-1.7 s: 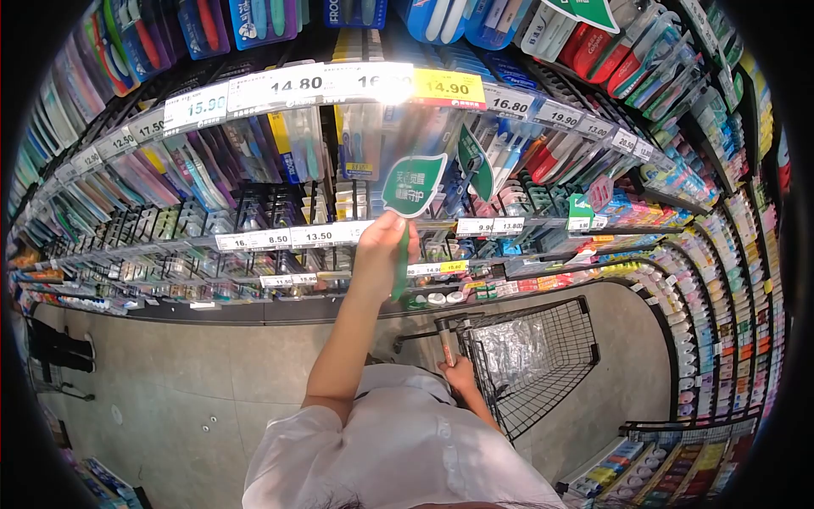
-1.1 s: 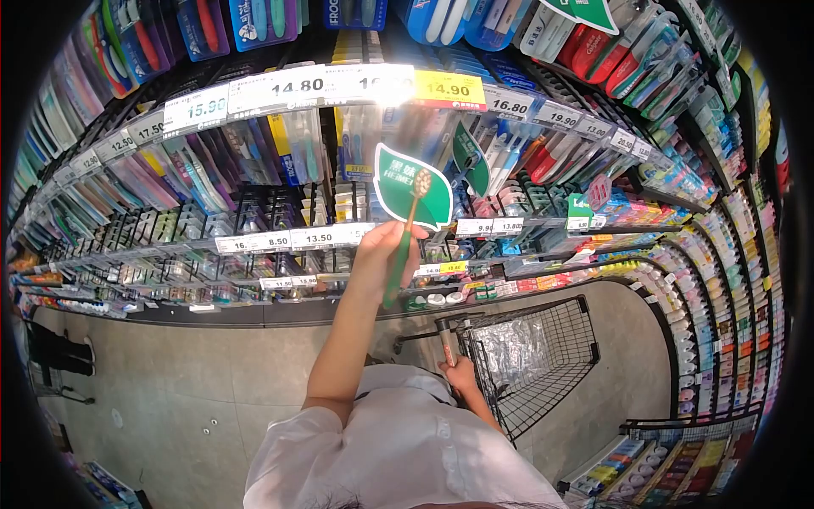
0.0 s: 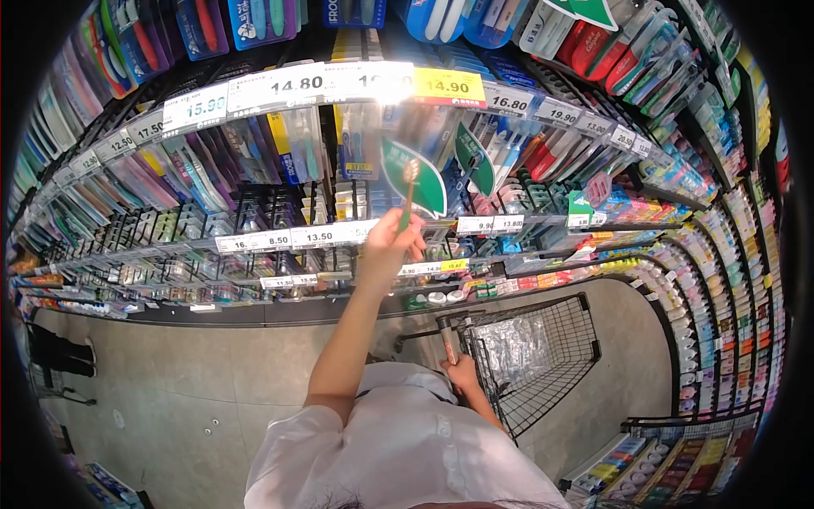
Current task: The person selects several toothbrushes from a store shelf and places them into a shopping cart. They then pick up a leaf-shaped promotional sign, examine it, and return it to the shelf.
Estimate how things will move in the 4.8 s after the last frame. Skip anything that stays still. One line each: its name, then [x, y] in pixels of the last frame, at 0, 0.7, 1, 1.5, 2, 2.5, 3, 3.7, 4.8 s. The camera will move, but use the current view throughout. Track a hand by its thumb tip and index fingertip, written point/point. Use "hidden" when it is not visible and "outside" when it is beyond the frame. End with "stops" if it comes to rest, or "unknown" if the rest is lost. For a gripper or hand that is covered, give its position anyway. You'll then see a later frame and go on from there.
green toothbrush with leaf-shaped sign: [411, 188] [417, 170] [422, 166] stops
blue toothbrush with leaf-shaped sign: [473, 163] [473, 163] [473, 163] [485, 188] stops
left hand: [416, 226]/[418, 224] [443, 223]/[430, 191] [454, 218]/[444, 194] [463, 256]/[468, 248] [455, 258]/[466, 254] [458, 272]/[466, 267] [459, 271]/[453, 258] [460, 275]/[449, 261] [460, 235]/[458, 211]

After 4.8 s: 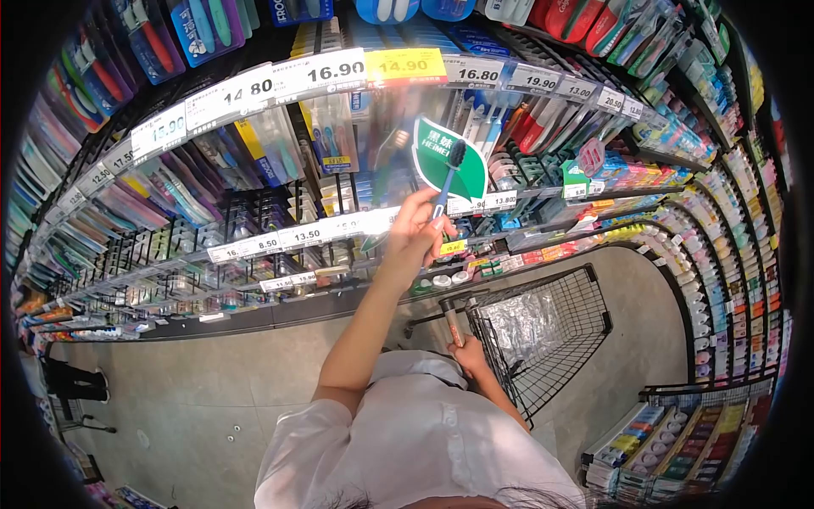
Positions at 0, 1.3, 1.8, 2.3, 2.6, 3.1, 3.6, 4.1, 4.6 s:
green toothbrush with leaf-shaped sign: [396, 153] [396, 153] [396, 153] [396, 153] [396, 153] [396, 153] [396, 153] [391, 166] [401, 185]
blue toothbrush with leaf-shaped sign: [449, 173] [447, 178] [440, 178] [451, 177] [451, 174] [451, 167] [444, 152] [437, 138] [437, 138]
left hand: [442, 219]/[438, 194] [444, 214]/[436, 205] [435, 210]/[440, 204] [443, 215]/[444, 204] [445, 209]/[444, 203] [444, 216]/[440, 202] [398, 178]/[365, 151] [412, 197]/[406, 180] [411, 209]/[409, 199]

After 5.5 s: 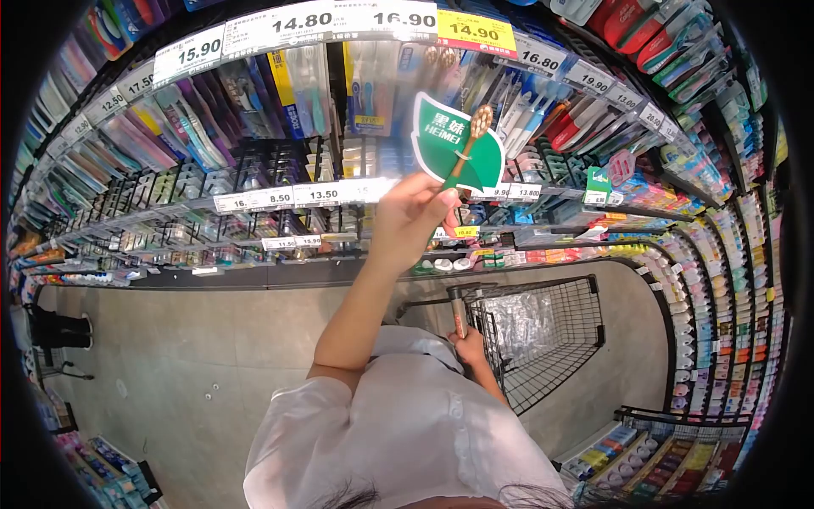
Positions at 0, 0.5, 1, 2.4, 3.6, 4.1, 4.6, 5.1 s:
green toothbrush with leaf-shaped sign: [459, 158] [453, 151] [453, 158] [415, 146] [440, 151] [443, 145] [458, 141] [457, 156]
left hand: [453, 193]/[456, 198] [449, 187]/[453, 188] [452, 194]/[448, 193] [430, 172]/[428, 162] [454, 169]/[452, 161] [463, 158]/[458, 163] [478, 177]/[478, 165] [454, 184]/[452, 165]
right hand: [449, 335]/[457, 335] [451, 333]/[457, 334] [451, 334]/[458, 336] [460, 338]/[463, 336] [468, 335]/[476, 330] [480, 333]/[486, 328] [481, 334]/[486, 328] [465, 334]/[471, 333]

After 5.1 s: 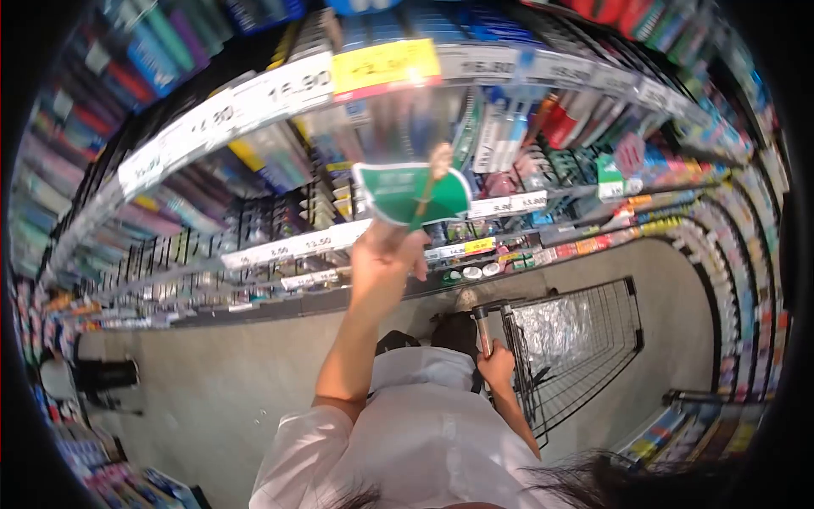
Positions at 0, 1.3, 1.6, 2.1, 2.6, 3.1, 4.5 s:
green toothbrush with leaf-shaped sign: [417, 201] [388, 152] stops
blue toothbrush with leaf-shaped sign: [452, 142] [452, 142] [463, 157] [460, 167] [466, 177] stops
left hand: [419, 233]/[417, 209] [449, 200]/[425, 175] [464, 184]/[447, 165] [458, 208]/[448, 180] [463, 212]/[460, 190] [462, 207]/[463, 197] [459, 229]/[453, 205]

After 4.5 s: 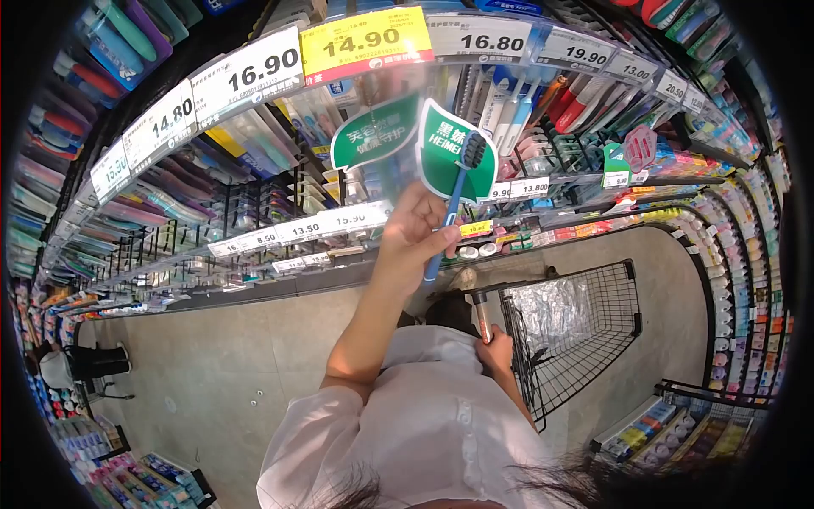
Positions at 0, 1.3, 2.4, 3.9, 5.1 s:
green toothbrush with leaf-shaped sign: [379, 140] [379, 140] [406, 147] [383, 201] [385, 198]
blue toothbrush with leaf-shaped sign: [458, 168] [452, 153] [463, 128] stops
left hand: [455, 224]/[449, 196] [461, 229]/[451, 193] [416, 181]/[368, 151] [391, 219]/[403, 212] [386, 225]/[402, 211]

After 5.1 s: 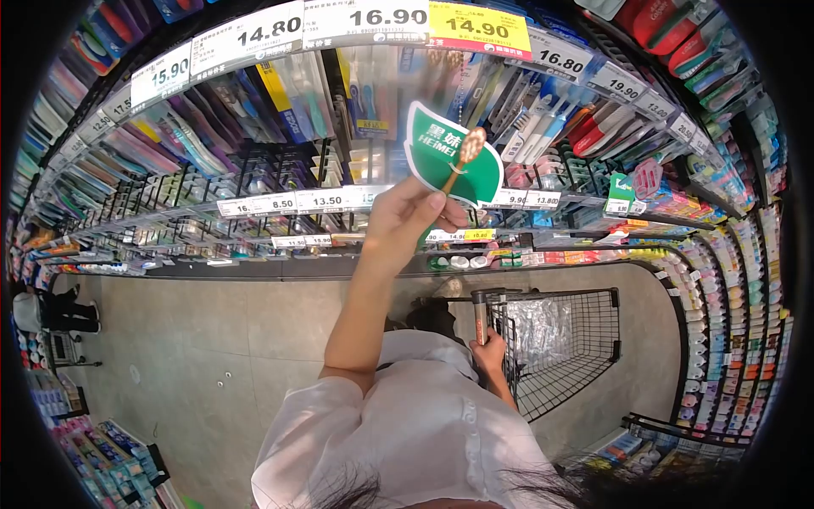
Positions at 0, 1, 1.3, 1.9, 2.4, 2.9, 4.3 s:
green toothbrush with leaf-shaped sign: [454, 165] [402, 141] [408, 136] [439, 148] [428, 138] [423, 140] [442, 151]
left hand: [438, 196]/[451, 188] [402, 210]/[398, 185] [413, 202]/[388, 172] [425, 196]/[401, 145] [440, 198]/[422, 143] [435, 183]/[415, 149] [441, 176]/[442, 160]

